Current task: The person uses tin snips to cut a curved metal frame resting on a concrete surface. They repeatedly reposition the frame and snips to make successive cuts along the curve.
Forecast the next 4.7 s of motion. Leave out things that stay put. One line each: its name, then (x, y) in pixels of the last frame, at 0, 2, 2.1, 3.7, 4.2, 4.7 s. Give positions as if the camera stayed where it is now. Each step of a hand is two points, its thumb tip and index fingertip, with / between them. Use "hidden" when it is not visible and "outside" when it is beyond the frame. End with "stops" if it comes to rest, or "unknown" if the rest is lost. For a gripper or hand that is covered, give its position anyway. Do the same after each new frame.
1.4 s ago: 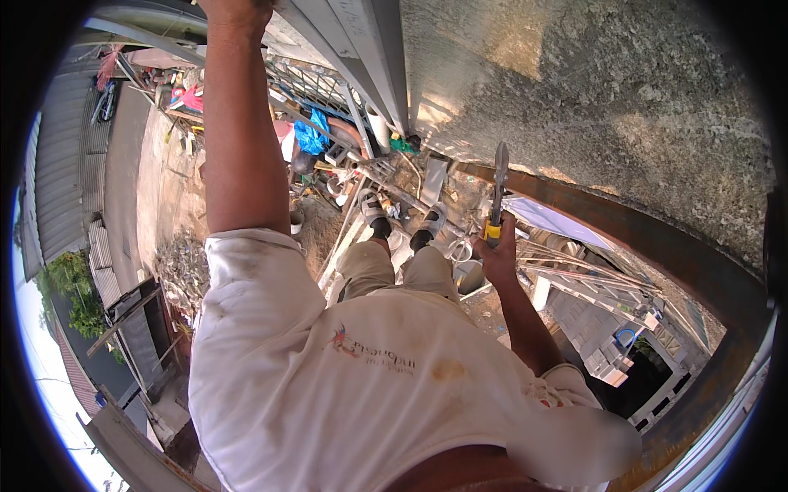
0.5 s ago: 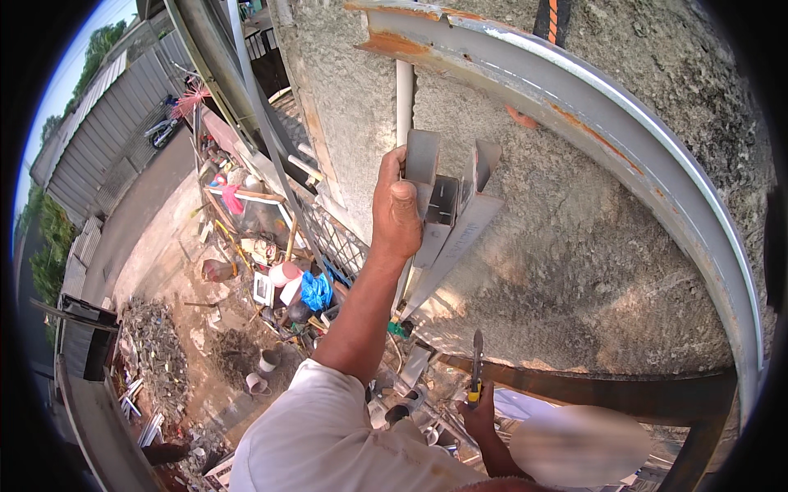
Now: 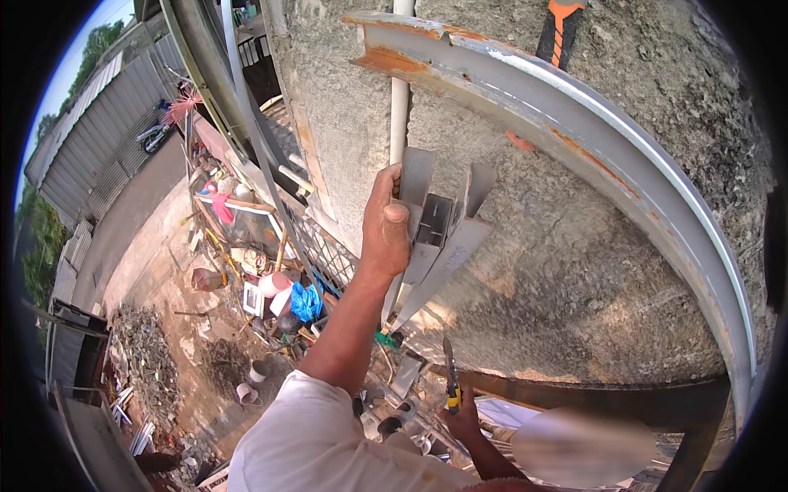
yellow-handled tin snips: (452, 379) (684, 276) (702, 254) hidden outside outside
left hand: (387, 198)/(410, 161) outside outside unknown
right hand: (437, 412)/(453, 390) (712, 317)/(735, 205) (732, 299)/(750, 177) unknown

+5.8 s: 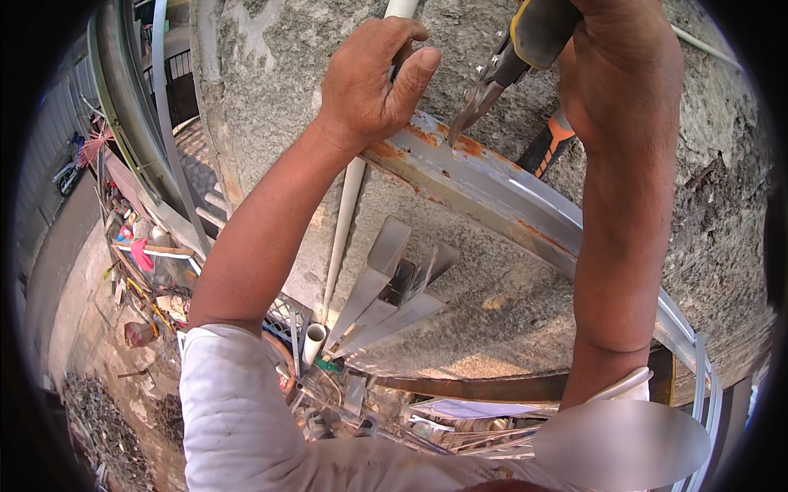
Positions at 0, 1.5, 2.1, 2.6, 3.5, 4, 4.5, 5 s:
yellow-handled tin snips: (511, 59) (504, 43) (551, 21) (527, 45) (529, 57) (533, 63) (522, 89) (392, 174)
left hand: (440, 60)/(426, 39) (434, 48)/(417, 54) (429, 56)/(415, 65) (428, 49)/(411, 62) (434, 51)/(410, 62) (430, 47)/(411, 57) (432, 48)/(410, 57) (217, 135)/(257, 85)
right hand: outside outside (512, 40)/outside outside outside outside unknown

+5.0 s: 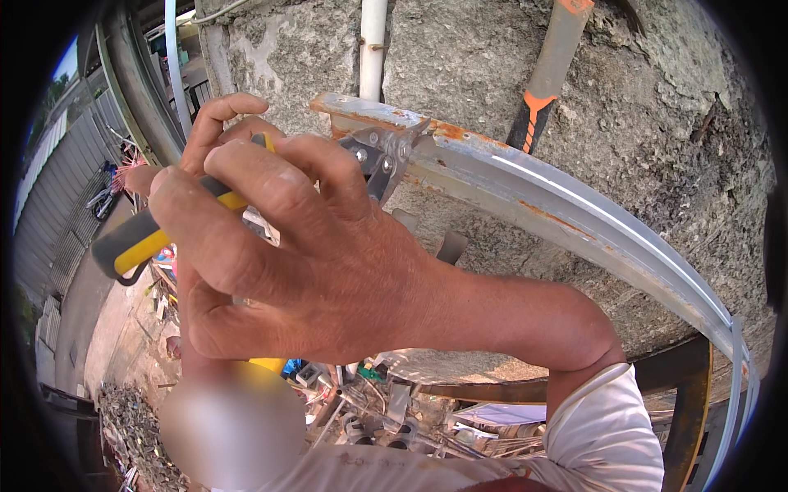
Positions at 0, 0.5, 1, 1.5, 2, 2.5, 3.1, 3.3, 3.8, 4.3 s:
yellow-handled tin snips: (355, 162) (349, 277) (285, 245) (323, 185) (320, 171) (316, 164) stops
left hand: (206, 148)/(248, 109) (272, 365)/(272, 286) (219, 335)/(191, 274) (247, 238)/(253, 180) (266, 212)/(229, 144) (255, 256)/(236, 154) (271, 246)/(247, 157) (270, 239)/(246, 159) (272, 232)/(255, 157) (264, 234)/(237, 162)
right hand: (222, 314)/(227, 297) (304, 365)/(280, 346) (317, 356)/(297, 307) (290, 224)/(289, 239) (300, 202)/(287, 226) (291, 209)/(284, 140) (291, 234)/(271, 137) (286, 230)/(273, 140) (279, 222)/(274, 139) (278, 219)/(274, 142)

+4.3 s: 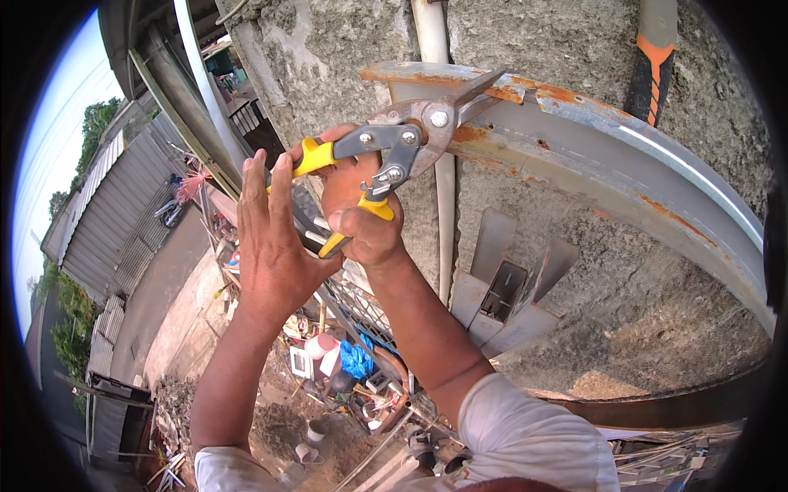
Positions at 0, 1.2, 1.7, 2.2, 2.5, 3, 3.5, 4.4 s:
yellow-handled tin snips: (383, 148) (375, 141) (390, 159) (373, 148) (374, 146) (376, 152) (369, 158) (366, 156)
left hand: (325, 240)/(281, 154) (293, 250)/(285, 131) (319, 266)/(310, 166) (307, 226)/(240, 120) (281, 165)/(226, 110) (294, 275)/(258, 150) (343, 299)/(256, 121) (321, 322)/(233, 180)
right hand: (336, 222)/(328, 128) (323, 236)/(295, 102) (334, 260)/(302, 150) (310, 262)/(266, 132) (315, 257)/(253, 143) (323, 272)/(268, 149) (312, 275)/(264, 153) (299, 274)/(260, 171)

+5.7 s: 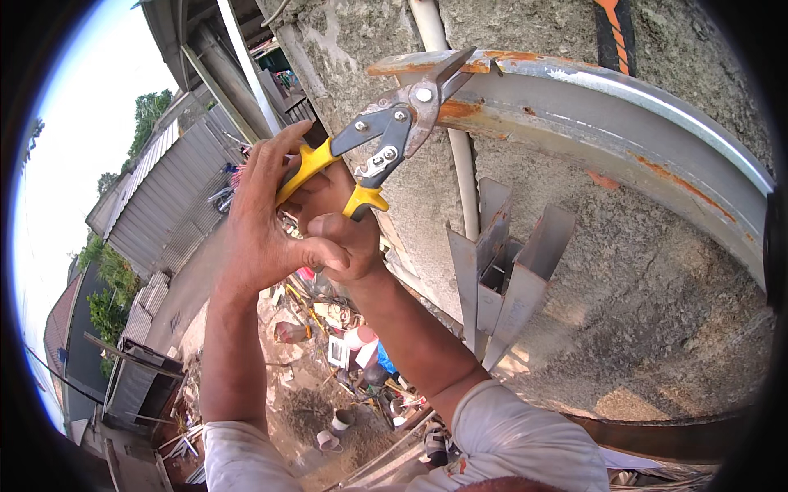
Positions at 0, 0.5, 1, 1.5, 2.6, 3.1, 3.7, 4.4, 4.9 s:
yellow-handled tin snips: (374, 137) (369, 112) (382, 117) (385, 129) (393, 126) (397, 121) (384, 116) stops
left hand: (358, 277)/(303, 125) (309, 224)/(285, 108) (322, 189)/(294, 120) (336, 196)/(302, 129) (346, 178)/(325, 109) (350, 183)/(320, 111) (325, 205)/(289, 112) (338, 215)/(299, 88) (276, 228)/(267, 91)
right hand: (319, 228)/(297, 146) (306, 196)/(287, 102) (298, 184)/(313, 122) (689, 336)/(728, 292) unknown

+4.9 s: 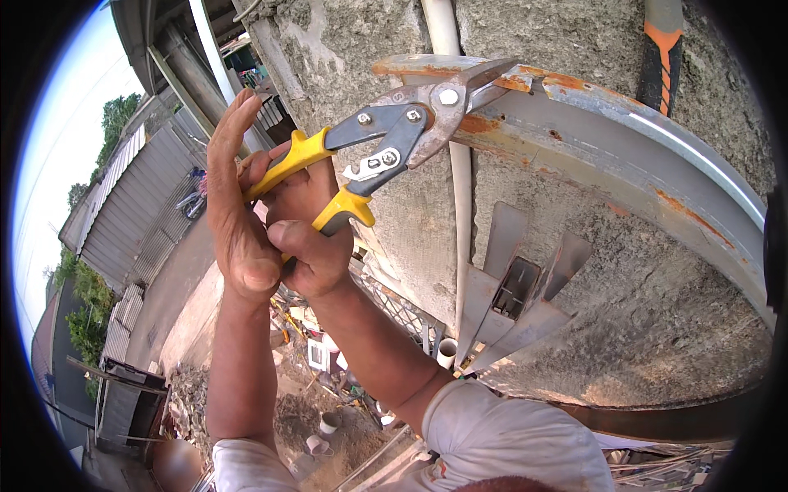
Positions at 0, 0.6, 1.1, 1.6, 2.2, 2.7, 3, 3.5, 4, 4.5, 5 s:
yellow-handled tin snips: (379, 135) (365, 148) (363, 141) (381, 161) (376, 134) (383, 120) (382, 121) (387, 133) (380, 142) stops
left hand: (274, 297)/(239, 105) (300, 262)/(293, 124) (304, 252)/(287, 132) (322, 262)/(281, 162) (283, 139)/(272, 118) (280, 120)/(238, 68) (282, 125)/(237, 59) (293, 157)/(258, 98) (292, 257)/(266, 129) (301, 218)/(280, 151) (315, 240)/(281, 149)
right hand: (276, 237)/(275, 147) (301, 245)/(276, 146) (290, 223)/(266, 148) (308, 235)/(277, 200) (314, 233)/(292, 123) (306, 220)/(282, 93) (304, 220)/(277, 96) (300, 212)/(280, 130) (305, 210)/(290, 133) (291, 202)/(279, 148) (298, 210)/(269, 123)

